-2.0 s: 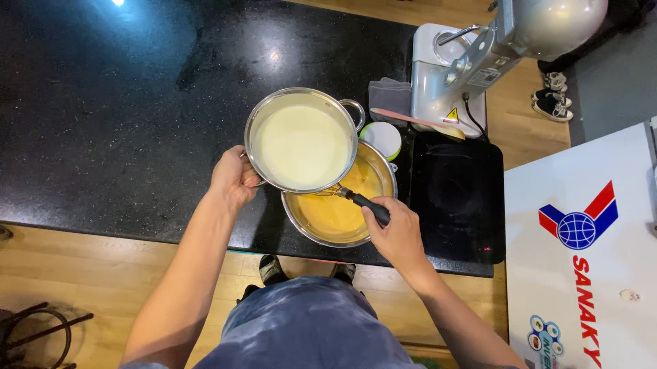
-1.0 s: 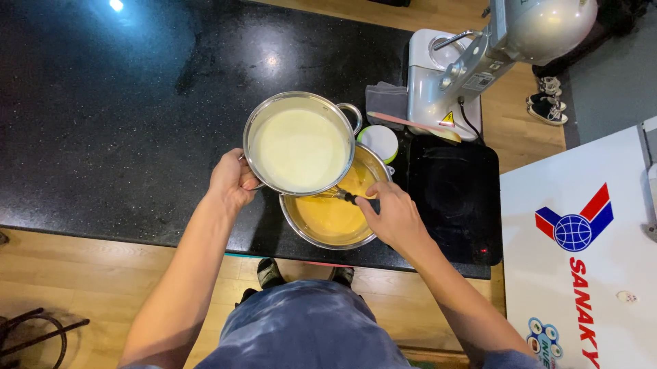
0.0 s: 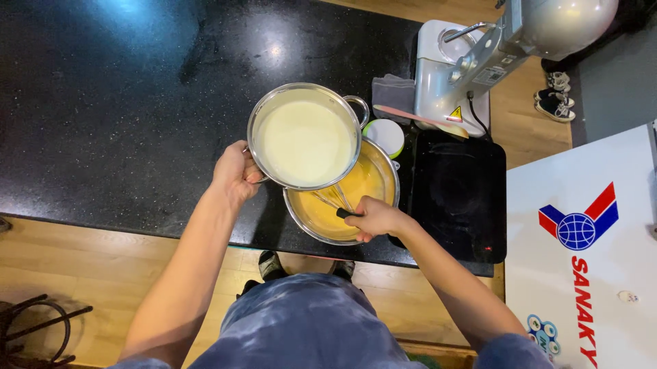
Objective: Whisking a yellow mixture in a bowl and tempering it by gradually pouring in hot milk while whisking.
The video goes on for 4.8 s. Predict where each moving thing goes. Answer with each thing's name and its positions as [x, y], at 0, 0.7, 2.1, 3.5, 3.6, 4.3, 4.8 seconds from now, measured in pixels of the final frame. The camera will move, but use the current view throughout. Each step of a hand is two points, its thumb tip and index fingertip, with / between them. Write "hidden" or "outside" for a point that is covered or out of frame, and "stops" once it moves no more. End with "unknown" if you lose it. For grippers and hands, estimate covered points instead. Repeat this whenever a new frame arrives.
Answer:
black-handled wire whisk: [341, 208] [356, 180] [353, 187] [346, 190] [346, 189] [347, 191] [389, 196]
right hand: [347, 221]/[357, 225] [369, 182]/[371, 178] [374, 186]/[354, 181] [365, 202]/[369, 188] [363, 202]/[367, 188] [360, 182]/[364, 193] [418, 172]/[415, 194]

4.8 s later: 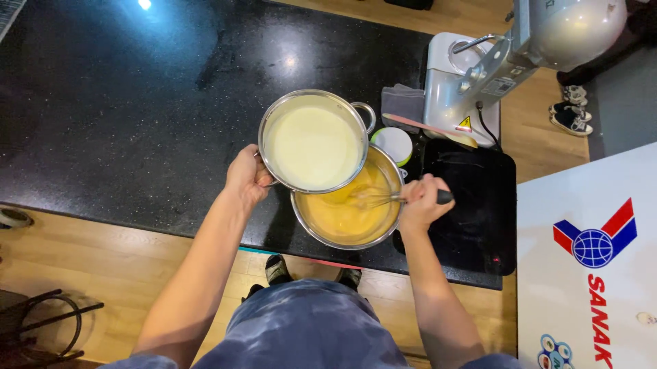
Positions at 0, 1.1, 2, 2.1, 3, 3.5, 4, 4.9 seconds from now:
steel two-handled pot: [313, 141] [323, 149] [308, 130] [309, 130] [308, 130] [305, 128] [295, 122] [283, 111]
black-handled wire whisk: [396, 198] [392, 171] [387, 173] [383, 174] [386, 165] [381, 170] [368, 168] [357, 152]
steel mixing bowl: [348, 196] [348, 196] [348, 196] [348, 196] [348, 196] [348, 196] [329, 155] [325, 120]
left hand: [258, 145]/[265, 152] [268, 144]/[273, 154] [250, 132]/[256, 141] [252, 130]/[255, 141] [253, 129]/[255, 139] [249, 127]/[258, 136] [238, 121]/[248, 129] [226, 110]/[238, 118]
right hand: [426, 175]/[423, 197] [416, 137]/[399, 143] [412, 145]/[408, 168] [408, 148]/[403, 170] [404, 144]/[402, 165] [396, 145]/[397, 165] [386, 146]/[387, 165] [374, 131]/[372, 142]

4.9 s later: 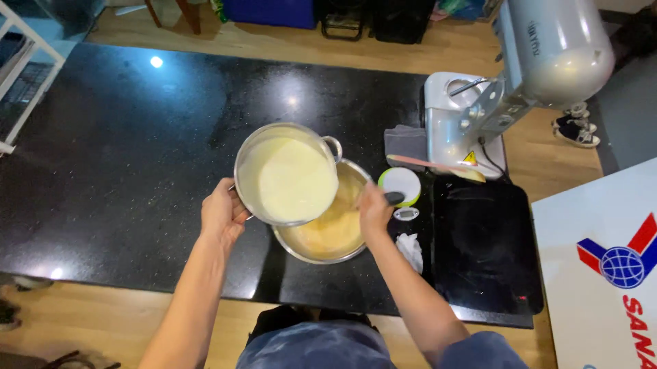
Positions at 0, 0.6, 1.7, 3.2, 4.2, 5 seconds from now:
steel two-handled pot: [286, 174] [278, 172] [265, 175] [224, 162] [190, 188] [173, 180]
black-handled wire whisk: [362, 204] [360, 203] [363, 201] [355, 193] [355, 218] [340, 223]
steel mixing bowl: [324, 211] [320, 206] [302, 215] [298, 201] [303, 221] [303, 221]
left hand: [233, 180]/[244, 186] [226, 176]/[236, 184] [215, 176]/[223, 186] [176, 175]/[181, 181] [160, 215]/[160, 221] [250, 232]/[254, 224]
right hand: [378, 182]/[377, 193] [378, 180]/[378, 193] [374, 177]/[376, 195] [372, 172]/[375, 191] [380, 194]/[378, 209] [359, 196]/[361, 222]

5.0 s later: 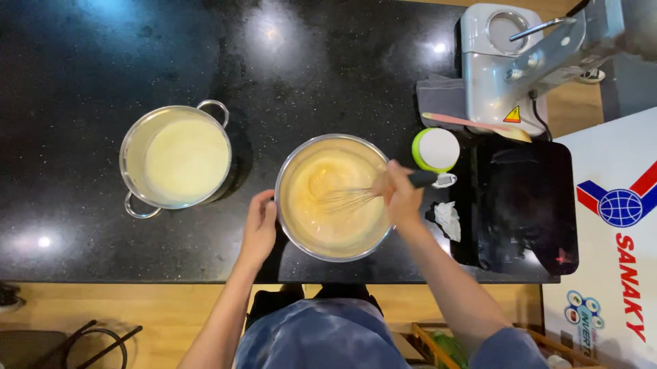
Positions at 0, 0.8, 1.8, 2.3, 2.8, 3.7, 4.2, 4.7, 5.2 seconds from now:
steel two-handled pot: [177, 158] [177, 158] [177, 158] [197, 156] [214, 162] [262, 161] [306, 161] [313, 165] [313, 168]
black-handled wire whisk: [374, 191] [390, 197] [389, 177] [393, 185] [400, 185] [393, 193] [397, 197] [406, 198] [389, 199]
left hand: [270, 205]/[272, 194] [281, 196]/[283, 185] [201, 211]/[213, 205] [155, 180]/[168, 171] [173, 197]/[190, 190] [196, 178]/[200, 190] [222, 164]/[225, 181] [224, 163]/[243, 166] [227, 165]/[244, 167]
right hand: [394, 161]/[397, 189] [403, 170]/[405, 190] [408, 157]/[408, 182] [411, 158]/[416, 182] [426, 159]/[427, 182] [417, 171]/[418, 195] [422, 179]/[419, 201] [421, 173]/[419, 197] [407, 181]/[407, 197]

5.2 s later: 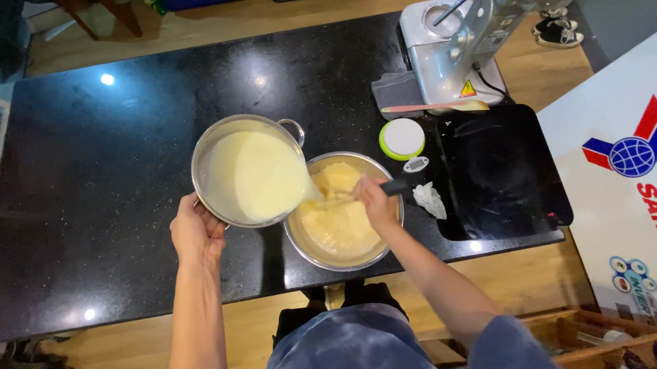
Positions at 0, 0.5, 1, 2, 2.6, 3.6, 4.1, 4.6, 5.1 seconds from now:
steel two-handled pot: [249, 171] [254, 171] [255, 170] [266, 174] [266, 173] [259, 176] stops
black-handled wire whisk: [358, 194] [389, 184] [360, 208] [372, 212] [370, 210] [364, 206] [386, 205] [387, 185] [382, 183]
left hand: [194, 193]/[210, 192] [197, 191]/[213, 193] [199, 190]/[214, 192] [207, 189]/[221, 194] [207, 194]/[223, 196] [205, 195]/[220, 200] [204, 196]/[217, 200] [204, 195]/[215, 205] [208, 194]/[218, 209]
right hand: [371, 172]/[374, 188] [393, 164]/[393, 186] [376, 185]/[373, 199] [389, 184]/[387, 199] [390, 178]/[388, 198] [383, 173]/[381, 195] [385, 171]/[389, 194] [389, 158]/[391, 183] [391, 164]/[385, 185]

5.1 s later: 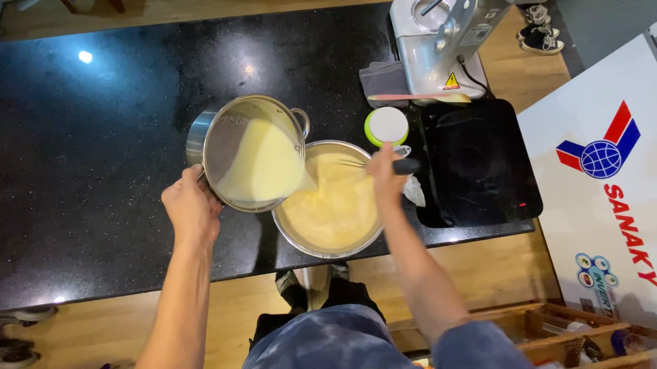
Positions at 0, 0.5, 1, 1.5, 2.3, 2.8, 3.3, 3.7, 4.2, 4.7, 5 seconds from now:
black-handled wire whisk: [373, 166] [356, 176] [349, 188] [372, 186] [356, 190] [375, 168] [362, 190] [383, 178] [346, 188] [377, 168] [372, 167]
left hand: [195, 166]/[205, 181] [200, 163]/[208, 184] [197, 165]/[208, 181] [186, 168]/[199, 169] [184, 169]/[198, 172] [184, 170]/[198, 173] [191, 170]/[199, 182] [194, 170]/[202, 184] stops
right hand: [383, 147]/[375, 169] [370, 154]/[364, 176] [360, 157]/[361, 175] [384, 154]/[376, 176] [370, 162]/[373, 171] [375, 150]/[374, 167] [359, 163]/[366, 177] [372, 158]/[379, 172] [362, 162]/[366, 174] [375, 148]/[376, 161] [372, 150]/[374, 164]

